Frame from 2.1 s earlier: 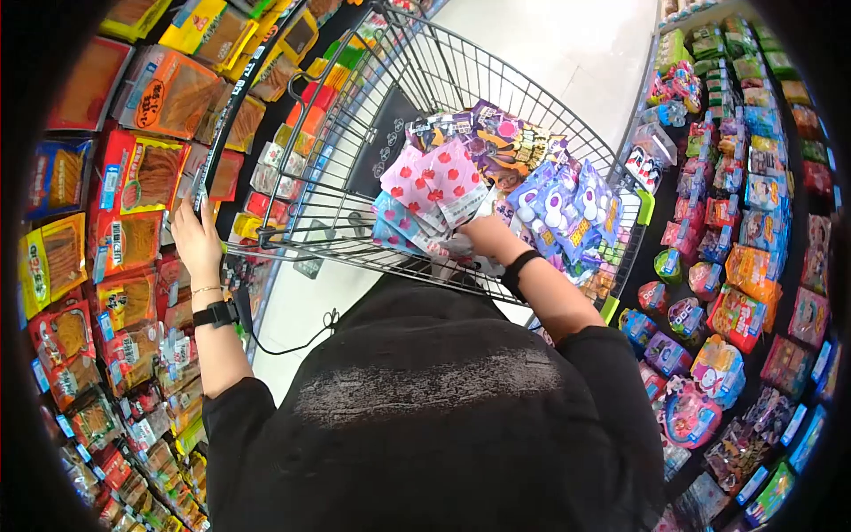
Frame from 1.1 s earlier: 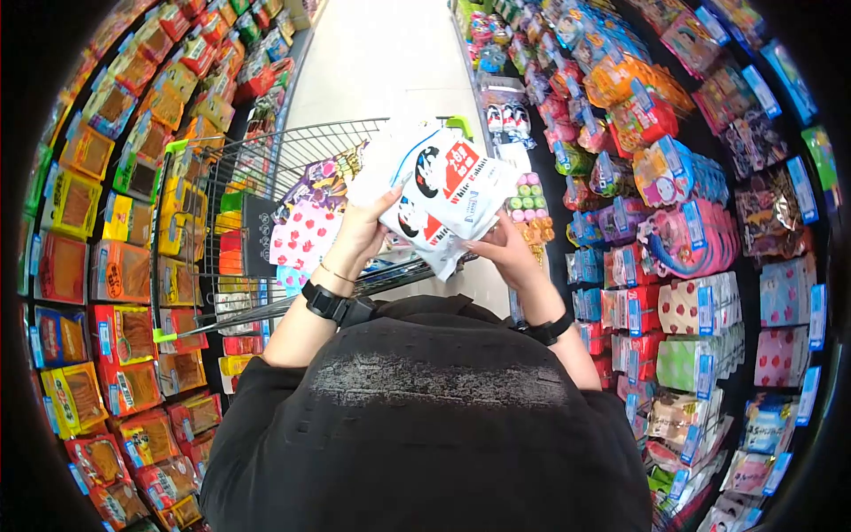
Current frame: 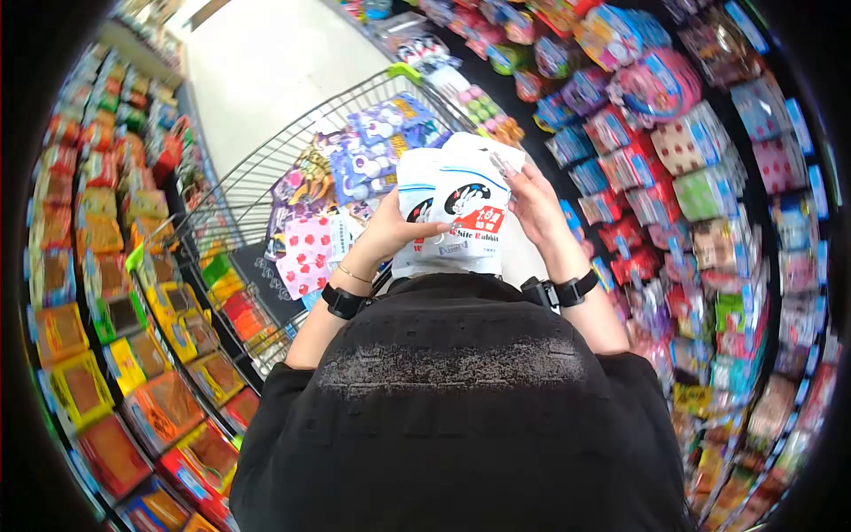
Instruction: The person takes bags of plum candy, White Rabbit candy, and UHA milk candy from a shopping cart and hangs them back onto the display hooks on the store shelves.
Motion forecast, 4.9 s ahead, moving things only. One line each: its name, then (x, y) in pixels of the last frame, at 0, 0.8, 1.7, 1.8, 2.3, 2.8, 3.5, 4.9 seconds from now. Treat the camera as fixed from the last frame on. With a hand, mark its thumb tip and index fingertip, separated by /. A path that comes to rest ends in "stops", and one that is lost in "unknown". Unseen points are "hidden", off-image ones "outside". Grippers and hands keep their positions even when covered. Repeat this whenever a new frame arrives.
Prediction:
White Rabbit candy bag: (473, 206) (584, 337) (651, 440) (657, 434) (688, 415) (697, 402) (730, 409) (789, 346)
White Rabbit candy bag: (416, 215) (568, 309) (660, 418) (666, 412) (696, 392) (705, 379) (729, 388) (746, 282)
left hand: (444, 227)/(438, 189) (573, 342)/(584, 306) (650, 436)/(664, 418) (655, 428)/(669, 413) (689, 405)/(696, 396) (700, 393)/(705, 380) (725, 400)/(734, 380) (744, 280)/(749, 270)
right hand: (508, 172)/(503, 156) (627, 327)/(616, 312) (680, 426)/(677, 419) (684, 421)/(682, 415) (704, 417)/(703, 414) (724, 412)/(727, 411) (740, 408)/(742, 401) (803, 354)/(806, 351)

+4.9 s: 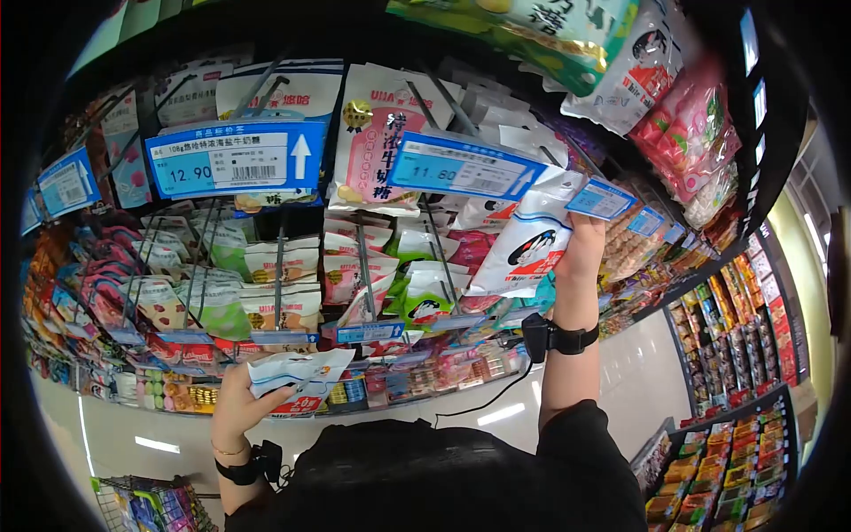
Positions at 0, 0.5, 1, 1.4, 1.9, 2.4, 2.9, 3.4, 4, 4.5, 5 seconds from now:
White Rabbit candy bag: (529, 242) (544, 247) (540, 247) (544, 289) (589, 376) (598, 386) (580, 371) (572, 364) (574, 358) (577, 356) (582, 359)
White Rabbit candy bag: (300, 378) (295, 372) (289, 378) (292, 373) (377, 339) (504, 301) (521, 242) (526, 243) (525, 234) (516, 234) (503, 208)
left hand: (291, 391)/(284, 360) (285, 385)/(281, 355) (279, 390)/(276, 361) (280, 384)/(278, 358) (353, 334)/(351, 307) (507, 277)/(498, 258) (543, 213)/(531, 202) (567, 199)/(549, 180) (569, 187)/(550, 180) (558, 186)/(536, 173) (518, 157)/(508, 149)
right hand: (575, 201)/(575, 185) (589, 191)/(586, 175) (581, 195)/(580, 183) (581, 231)/(574, 216) (623, 346)/(623, 327) (611, 364)/(610, 365) (589, 350)/(586, 350) (579, 346)/(573, 345) (578, 341)/(573, 338) (582, 338)/(575, 337) (588, 342)/(581, 337)

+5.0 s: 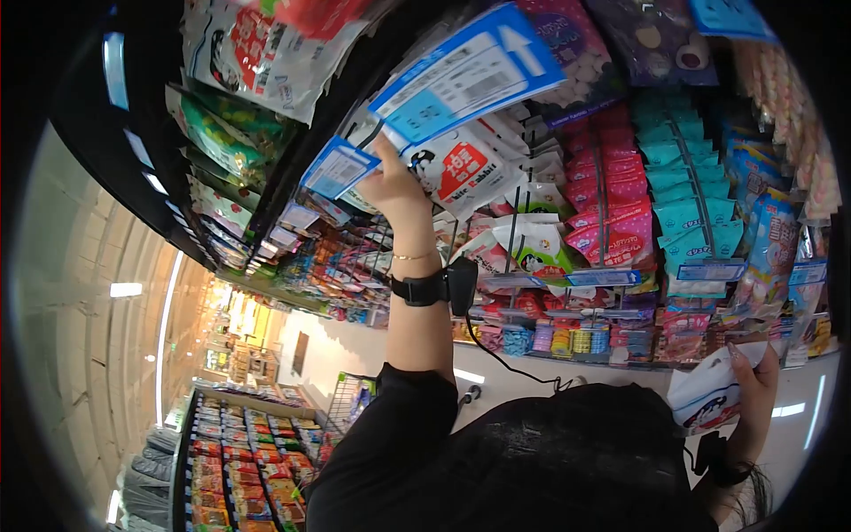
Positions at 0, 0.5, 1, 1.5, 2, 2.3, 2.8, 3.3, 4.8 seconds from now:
White Rabbit candy bag: (711, 391) (406, 263) (334, 237) (349, 221) (350, 217) (350, 215) (346, 208) (358, 196) (357, 271)
left hand: (378, 136)/(380, 131) (400, 140)/(407, 129) (338, 200)/(345, 171) (339, 176)/(353, 169) (345, 181)/(348, 169) (353, 179)/(348, 165) (365, 169)/(363, 157) (375, 168)/(371, 148) (366, 484)/(365, 482)
right hand: (736, 360)/(736, 347) (449, 193)/(450, 180) (402, 139)/(394, 127) (391, 122)/(400, 96) (389, 124)/(407, 101) (387, 129)/(400, 105) (385, 136)/(391, 102) (421, 124)/(428, 99) (436, 412)/(427, 402)

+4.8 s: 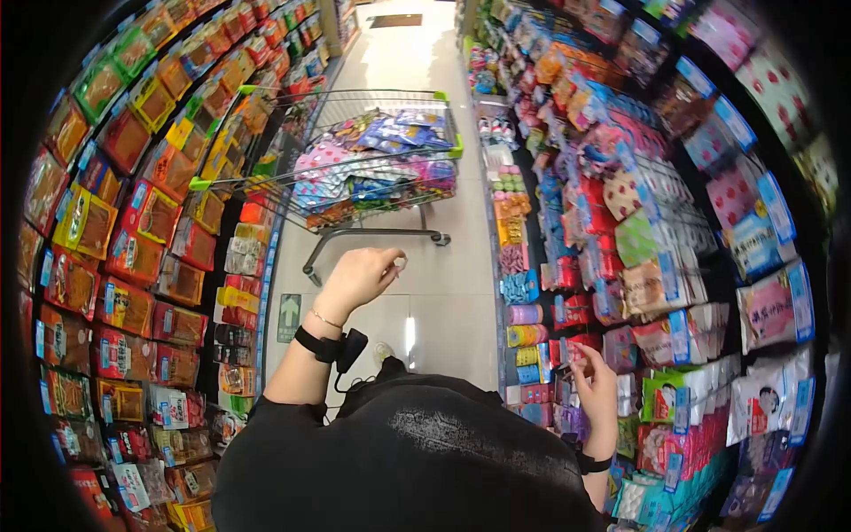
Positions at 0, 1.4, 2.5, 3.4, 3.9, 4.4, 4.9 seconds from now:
pink and white UHA milk candy bag: hidden hidden hidden (276, 110) (278, 118) (322, 109) (397, 89)
pink and white UHA milk candy bag: hidden hidden hidden hidden (272, 90) (300, 96) (347, 95)
left hand: (397, 266)/(398, 261) (264, 165)/(259, 158) (261, 167)/(259, 171) (257, 118)/(283, 118) (257, 121)/(276, 114) (294, 108)/(307, 105) (331, 102)/(341, 103)
right hand: (575, 365)/(581, 348) (338, 126)/(342, 128) (351, 170)/(356, 167) (282, 120)/(281, 120) (298, 110)/(301, 111) (327, 113)/(327, 115) (404, 97)/(404, 94)

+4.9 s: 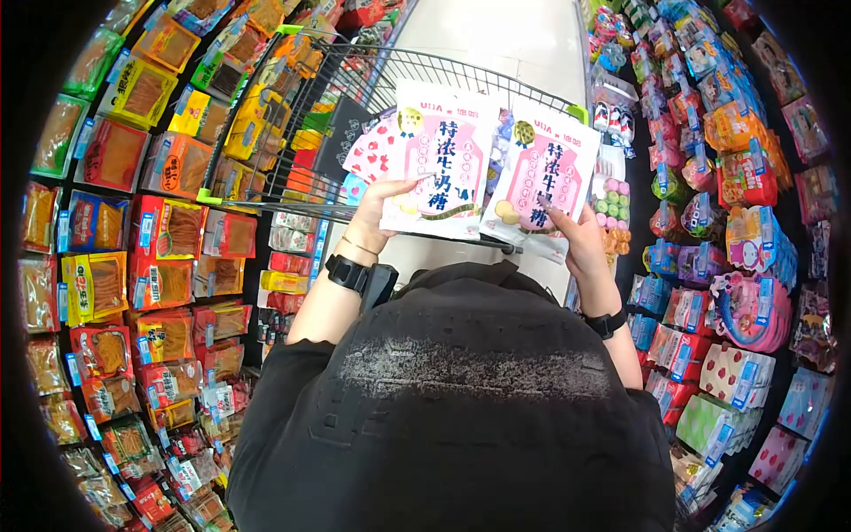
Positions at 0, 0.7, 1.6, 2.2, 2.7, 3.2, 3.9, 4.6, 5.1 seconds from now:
pink and white UHA milk candy bag: (541, 177) (621, 201) (649, 267) (574, 323) (541, 477) outside outside outside (569, 471)
pink and white UHA milk candy bag: (441, 161) (510, 155) (484, 109) (530, 183) (550, 240) (550, 407) (523, 512) (535, 437) (532, 262)
left hand: (410, 181)/(429, 171) (492, 176)/(506, 155) (588, 212)/(611, 235) (534, 220)/(544, 243) (544, 225)/(555, 245) (541, 399)/(547, 406) (517, 509)/(526, 509) (526, 442)/(545, 439) (515, 261)/(531, 257)
right hand: (552, 209)/(551, 190) (610, 237)/(616, 220) (655, 278)/(649, 258) (530, 344)/(564, 323) (504, 469)/(546, 450) outside outside outside (550, 474)/(564, 458)

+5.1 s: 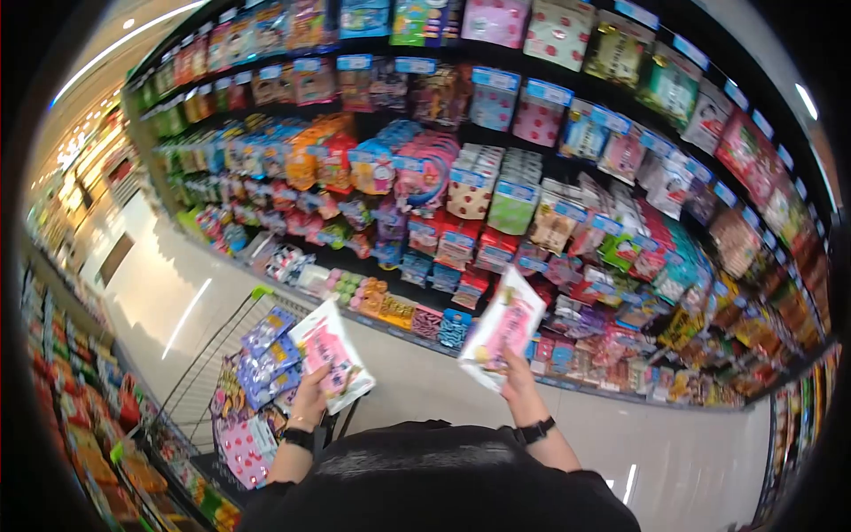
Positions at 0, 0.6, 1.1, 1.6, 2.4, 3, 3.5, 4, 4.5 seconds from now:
pink and white UHA milk candy bag: (503, 329) (523, 343) (654, 413) (677, 436) (667, 463) (654, 446) (633, 439) (526, 425) (481, 432)
pink and white UHA milk candy bag: (331, 355) (364, 336) (539, 354) (585, 374) (604, 390) (575, 386) (537, 382) (400, 395) (365, 396)
left hand: (327, 367)/(329, 355) (356, 344)/(367, 338) (534, 365)/(536, 347) (583, 384)/(586, 368) (603, 390)/(605, 383) (571, 380)/(575, 377) (530, 379)/(536, 371) (389, 395)/(394, 381) (348, 394)/(357, 382)
right hand: (503, 345)/(493, 335) (521, 360)/(516, 338) (644, 435)/(647, 421) (673, 446)/(674, 434) (673, 471)/(668, 460) (660, 455)/(657, 445) (642, 446)/(636, 435) (534, 435)/(529, 426) (488, 443)/(484, 431)

